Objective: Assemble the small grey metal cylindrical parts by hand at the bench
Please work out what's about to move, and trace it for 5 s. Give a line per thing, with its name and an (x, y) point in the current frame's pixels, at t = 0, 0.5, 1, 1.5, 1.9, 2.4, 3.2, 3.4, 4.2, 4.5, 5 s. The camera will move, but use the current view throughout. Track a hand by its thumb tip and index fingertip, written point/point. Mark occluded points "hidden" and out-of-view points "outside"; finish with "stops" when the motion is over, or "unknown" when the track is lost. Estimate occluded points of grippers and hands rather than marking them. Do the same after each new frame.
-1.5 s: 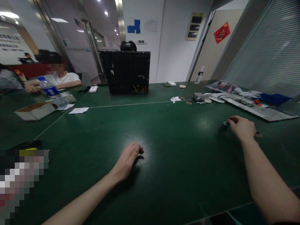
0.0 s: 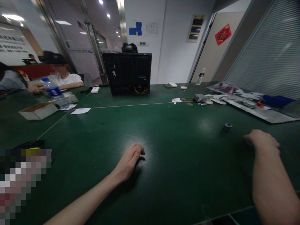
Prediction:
large silver metal cylinder: hidden (189, 119) (148, 159) (149, 158) (147, 154) (145, 155) (145, 154) (144, 153) (145, 156) stops
left hand: (141, 147)/(146, 155) (141, 147)/(145, 154) (136, 146)/(142, 148) (147, 160)/(146, 150) (146, 158)/(149, 152) (141, 147)/(144, 146) (141, 147)/(144, 146) (142, 148)/(144, 145) (144, 154)/(146, 145) (144, 156)/(147, 146) (149, 164)/(147, 146)
right hand: (244, 135)/(248, 134) (188, 122)/(185, 117) (151, 170)/(140, 152) (151, 169)/(145, 155) (149, 168)/(144, 155) (158, 134)/(145, 147) (156, 137)/(145, 146) (155, 138)/(145, 144) (150, 155)/(145, 145) (148, 158)/(143, 148) (148, 155)/(144, 151)

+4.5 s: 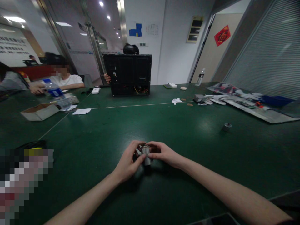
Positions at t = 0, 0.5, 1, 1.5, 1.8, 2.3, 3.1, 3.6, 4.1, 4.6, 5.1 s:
left hand: (145, 155)/(147, 146) (150, 163)/(147, 146) (149, 165)/(148, 146) (149, 167)/(147, 146) (148, 164)/(147, 145) (149, 163)/(147, 144) (148, 161)/(146, 144) (146, 163)/(147, 145) (145, 165)/(148, 148) stops
right hand: (148, 157)/(144, 148) (148, 155)/(144, 150) (149, 156)/(145, 148) (148, 158)/(144, 150) (151, 158)/(142, 147) (150, 159)/(143, 146) (151, 152)/(142, 147) (151, 158)/(145, 146) (148, 166)/(141, 154) (151, 163)/(141, 151) (147, 171)/(142, 155)

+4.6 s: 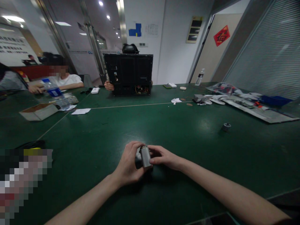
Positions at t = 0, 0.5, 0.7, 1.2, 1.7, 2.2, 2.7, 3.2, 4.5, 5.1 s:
left hand: (146, 165)/(146, 147) (146, 165)/(147, 149) (148, 166)/(147, 149) (146, 165)/(146, 148) (146, 166)/(147, 149) (149, 169)/(147, 149) (149, 169)/(147, 148) (151, 172)/(146, 148) (146, 160)/(144, 151) (147, 161)/(145, 155)
right hand: (150, 163)/(140, 151) (146, 171)/(141, 155) (148, 168)/(142, 156) (146, 166)/(141, 155) (150, 165)/(142, 154) (147, 164)/(142, 155) (149, 163)/(141, 153) (146, 159)/(141, 154) (148, 164)/(142, 152) (146, 155)/(144, 155)

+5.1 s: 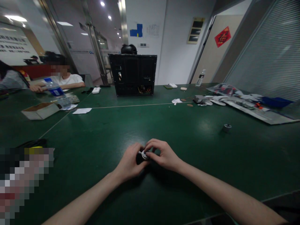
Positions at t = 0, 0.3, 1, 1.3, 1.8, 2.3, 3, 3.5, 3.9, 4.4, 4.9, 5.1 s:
large silver metal cylinder: (145, 156) (145, 153) (143, 151) (143, 152) (223, 133) (252, 139) stops
tiny metal fitting: hidden (149, 147) (148, 154) (148, 154) (148, 154) (148, 154) (148, 150) (148, 146) stops
left hand: (148, 160)/(146, 154) (147, 158)/(145, 153) (145, 154)/(144, 146) (138, 145)/(141, 142) (136, 145)/(141, 143) (137, 145)/(141, 143) stops
right hand: (147, 154)/(145, 154) (150, 149)/(149, 148) (150, 159)/(145, 148) (142, 161)/(140, 150) (216, 134)/(218, 130) (237, 132)/(254, 124) (150, 156)/(147, 155) (149, 147)/(148, 147) (148, 149)/(145, 146) (149, 145)/(149, 148) (148, 151)/(147, 147) (149, 149)/(148, 147)

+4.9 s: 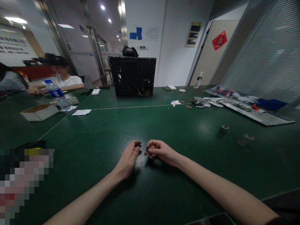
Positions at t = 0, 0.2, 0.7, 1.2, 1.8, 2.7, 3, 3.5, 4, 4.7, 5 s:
small grey metal cylinder: (225, 129) (225, 129) (225, 129) (225, 129) (225, 129) (225, 129) (225, 129) (225, 129) (216, 125) (143, 161) (143, 160)
tiny metal fitting: (148, 149) (148, 148) (148, 147) (147, 147) (152, 140) (248, 134) (248, 134) hidden hidden hidden hidden
right hand: (148, 152)/(147, 148) (149, 150)/(148, 148) (150, 145)/(149, 149) (149, 149)/(147, 147) (154, 141)/(152, 139) (250, 136)/(250, 134) (249, 136)/(251, 135) (233, 126)/(237, 123) (215, 127)/(212, 124) (145, 167)/(137, 155) (145, 166)/(139, 152)

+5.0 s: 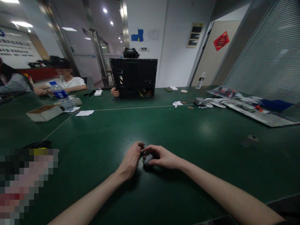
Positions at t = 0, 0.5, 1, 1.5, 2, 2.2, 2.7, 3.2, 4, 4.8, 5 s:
small grey metal cylinder: (148, 160) (149, 153) (149, 153) (149, 153) (150, 153) (150, 152) (148, 150) stops
left hand: (140, 146)/(146, 147) (148, 159)/(147, 149) (147, 157)/(147, 152) (148, 157)/(149, 152) (148, 157)/(149, 151) (147, 156)/(148, 151) (146, 154)/(147, 148) stops
right hand: (149, 166)/(142, 153) (149, 160)/(147, 147) (149, 160)/(148, 146) (149, 161)/(148, 145) (150, 160)/(149, 144) (150, 159)/(149, 144) (150, 155)/(149, 146) stops

